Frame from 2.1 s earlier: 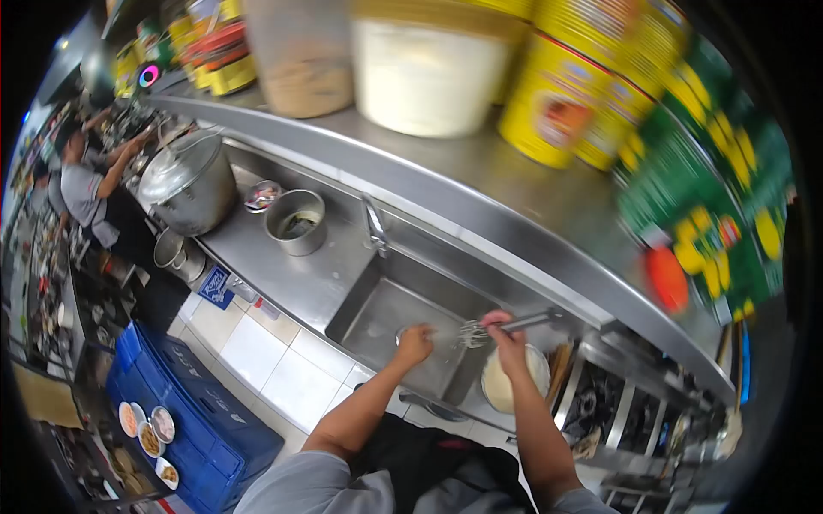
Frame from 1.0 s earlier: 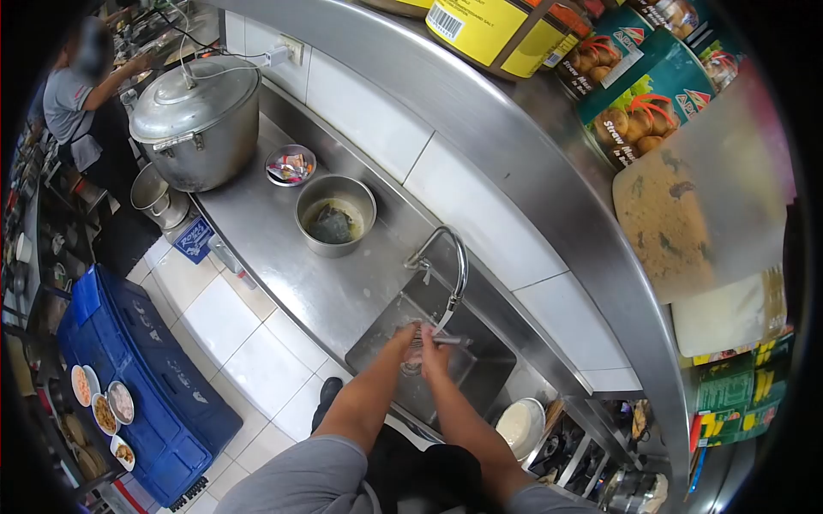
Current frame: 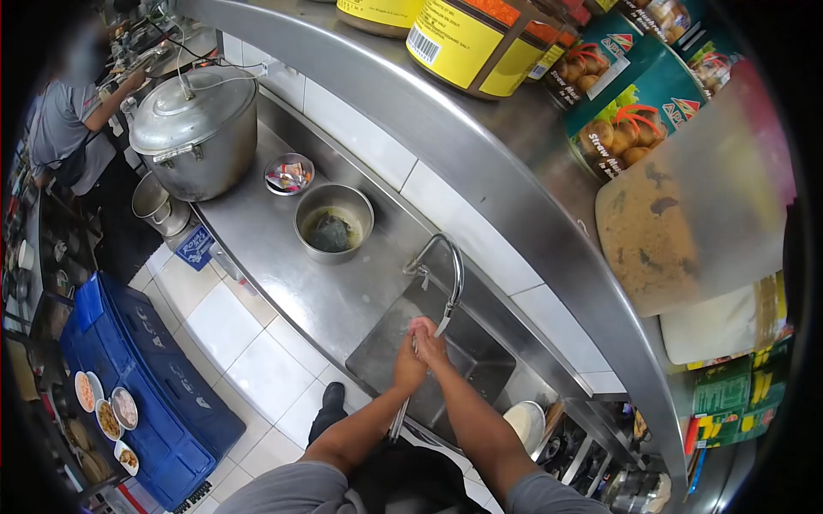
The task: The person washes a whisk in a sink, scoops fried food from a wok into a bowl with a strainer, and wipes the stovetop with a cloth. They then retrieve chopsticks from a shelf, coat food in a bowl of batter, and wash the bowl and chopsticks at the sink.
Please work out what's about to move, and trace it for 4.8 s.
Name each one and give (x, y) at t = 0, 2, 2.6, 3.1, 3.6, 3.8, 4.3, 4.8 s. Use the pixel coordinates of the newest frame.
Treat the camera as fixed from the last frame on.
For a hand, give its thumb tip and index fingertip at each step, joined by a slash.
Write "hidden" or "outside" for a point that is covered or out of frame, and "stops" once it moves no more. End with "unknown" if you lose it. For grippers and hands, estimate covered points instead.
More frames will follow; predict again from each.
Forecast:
metal wire whisk: (405, 401) (462, 471) hidden hidden hidden hidden hidden hidden
left hand: (425, 340)/(415, 332) (407, 358)/(400, 355) outside unknown
right hand: (420, 320)/(418, 319) (464, 488)/(465, 485) unknown

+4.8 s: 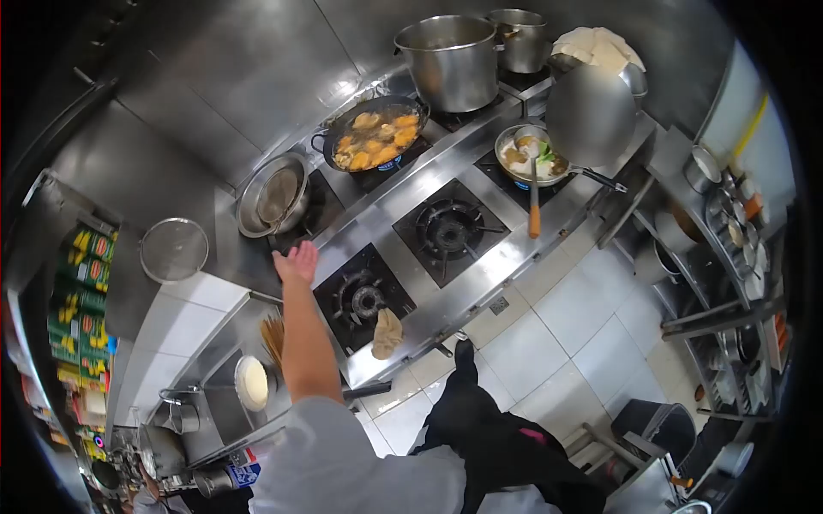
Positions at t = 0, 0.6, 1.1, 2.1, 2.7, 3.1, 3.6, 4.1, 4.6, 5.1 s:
small stainless steel bowl: (693, 508) (670, 300) (615, 200) (582, 184) (540, 173) (495, 152) (437, 147) (433, 156) (448, 168) (448, 173)
oily mesh strainer with handle: (276, 202) (309, 122) (339, 103) (341, 126) (350, 126) (337, 119) (375, 108) (360, 102) (356, 110) (345, 123)
left hand: (279, 246)/(298, 242) (300, 171)/(299, 175) (309, 150)/(314, 156) (322, 168)/(326, 174) (336, 172)/(342, 173) (322, 173)/(328, 172) (335, 184)/(343, 182) (339, 167)/(339, 162) (305, 159)/(308, 153) (298, 174)/(301, 174)
right hand: (659, 512)/(658, 503) (653, 346)/(653, 345) (629, 236)/(626, 235) (606, 218)/(601, 214) (573, 204)/(566, 200) (533, 180)/(526, 179) (461, 167)/(460, 172) (461, 176)/(460, 180) (479, 190)/(480, 193) (481, 196)/(480, 199)

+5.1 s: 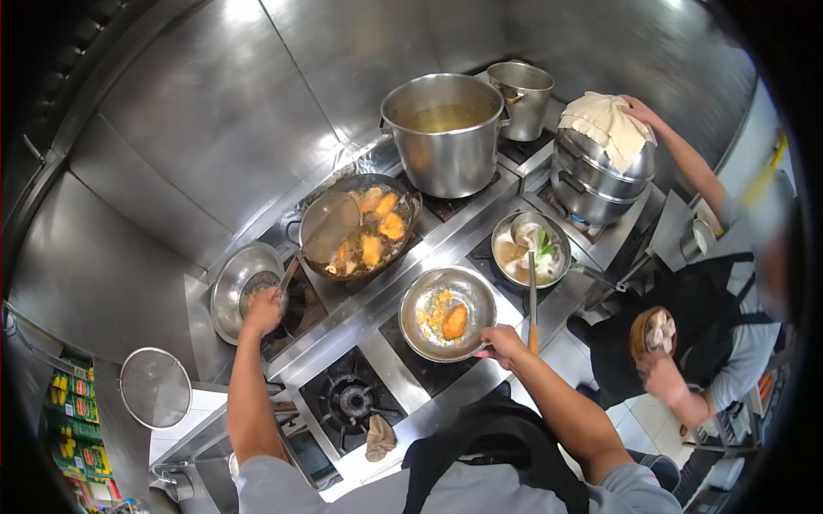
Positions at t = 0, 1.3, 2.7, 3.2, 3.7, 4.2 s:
small stainless steel bowl: (447, 314) (452, 317) (438, 276) (447, 284) (455, 295) (462, 302)
oily mesh strainer with handle: (325, 231) (361, 229) (367, 242) (322, 222) (345, 215) (349, 242)
left hand: (275, 295)/(278, 293) (345, 290)/(350, 288) (347, 341)/(353, 333) (317, 285)/(314, 277) (328, 285)/(324, 272) (332, 298)/(334, 296)
right hand: (481, 332)/(479, 332) (485, 336)/(481, 334) (459, 296)/(456, 296) (475, 310)/(468, 308) (486, 320)/(481, 318) (493, 325)/(488, 322)

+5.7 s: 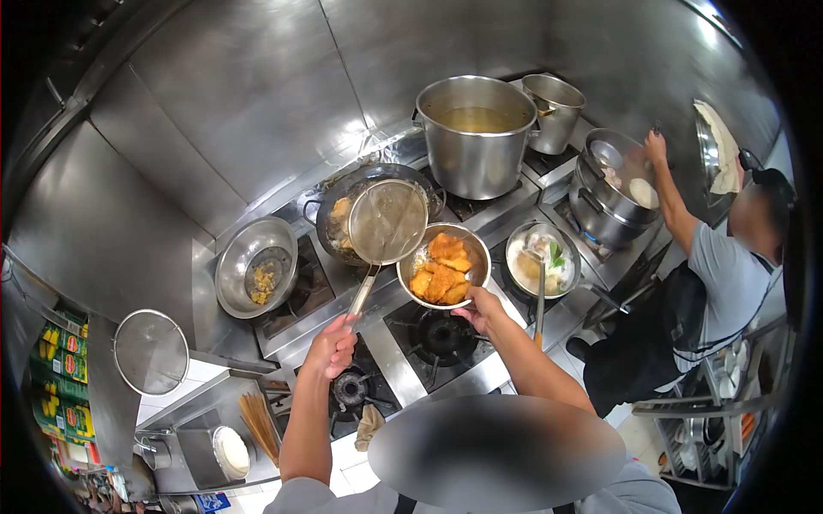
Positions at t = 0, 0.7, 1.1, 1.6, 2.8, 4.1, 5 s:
small stainless steel bowl: (444, 266) (553, 445) outside outside hidden hidden hidden
oily mesh strainer with handle: (386, 230) (377, 205) hidden hidden (387, 184) (397, 180) (367, 181)
left hand: (348, 324)/(355, 313) (350, 270)/(354, 261) (441, 282)/(444, 276) (453, 281)/(460, 278) (380, 246)/(380, 241) (381, 257)/(374, 242) (375, 254)/(364, 241)
right hand: (466, 291)/(460, 290) (552, 481)/(550, 475) outside outside outside (587, 439)/(583, 437) (571, 440)/(568, 437)

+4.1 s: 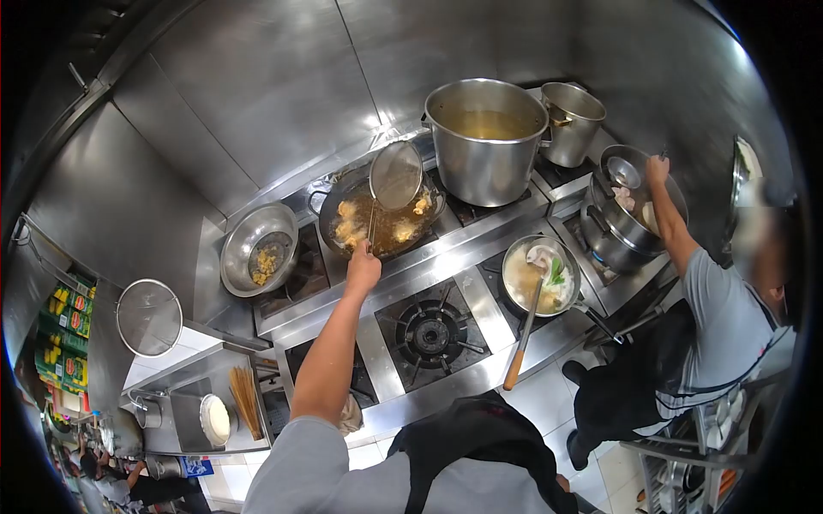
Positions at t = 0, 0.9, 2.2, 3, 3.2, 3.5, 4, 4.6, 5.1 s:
oily mesh strainer with handle: (392, 181) (362, 180) (315, 195) (356, 191) (372, 198) (388, 204) (386, 207) (393, 209) (394, 200)
left hand: (368, 254)/(365, 240) (363, 252)/(354, 238) (292, 236)/(296, 219) (357, 239)/(358, 239) (382, 251)/(379, 250) (393, 260)/(390, 252) (370, 265)/(368, 255) (391, 261)/(387, 253) (406, 262)/(402, 253)
right hand: (558, 466)/(555, 463) (541, 464)/(539, 460) (543, 472)/(537, 470) (539, 472)/(534, 470) (539, 471)/(535, 468) (546, 462)/(543, 459) stops

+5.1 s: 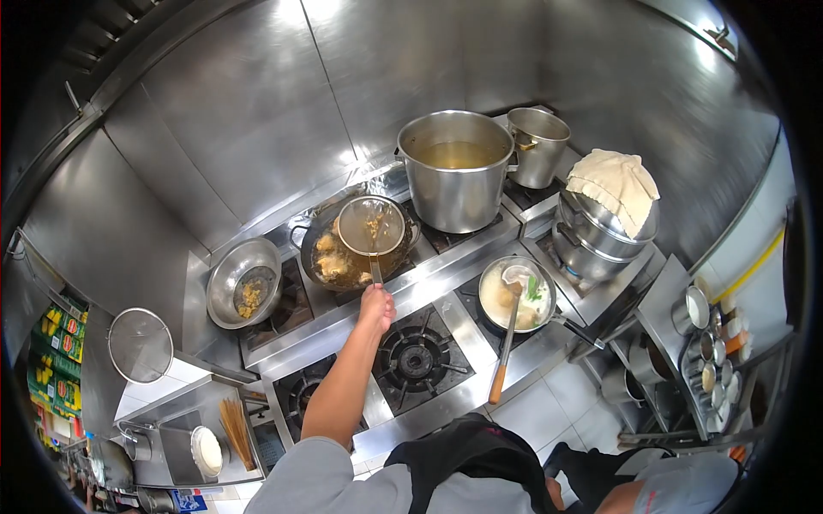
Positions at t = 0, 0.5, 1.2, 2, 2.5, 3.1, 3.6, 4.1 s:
oily mesh strainer with handle: (372, 231) (372, 228) (378, 228) (298, 254) (312, 234) (334, 255) (339, 245) (335, 244)
left hand: (386, 289)/(381, 281) (395, 289)/(388, 277) (413, 283)/(406, 275) (316, 320)/(308, 308) (328, 300)/(320, 287) (344, 324)/(337, 310) stops
right hand: (542, 476)/(539, 474) (545, 471)/(542, 469) (544, 473)/(541, 470) (545, 465)/(542, 464) (552, 457)/(549, 454) (546, 468)/(540, 466) stops

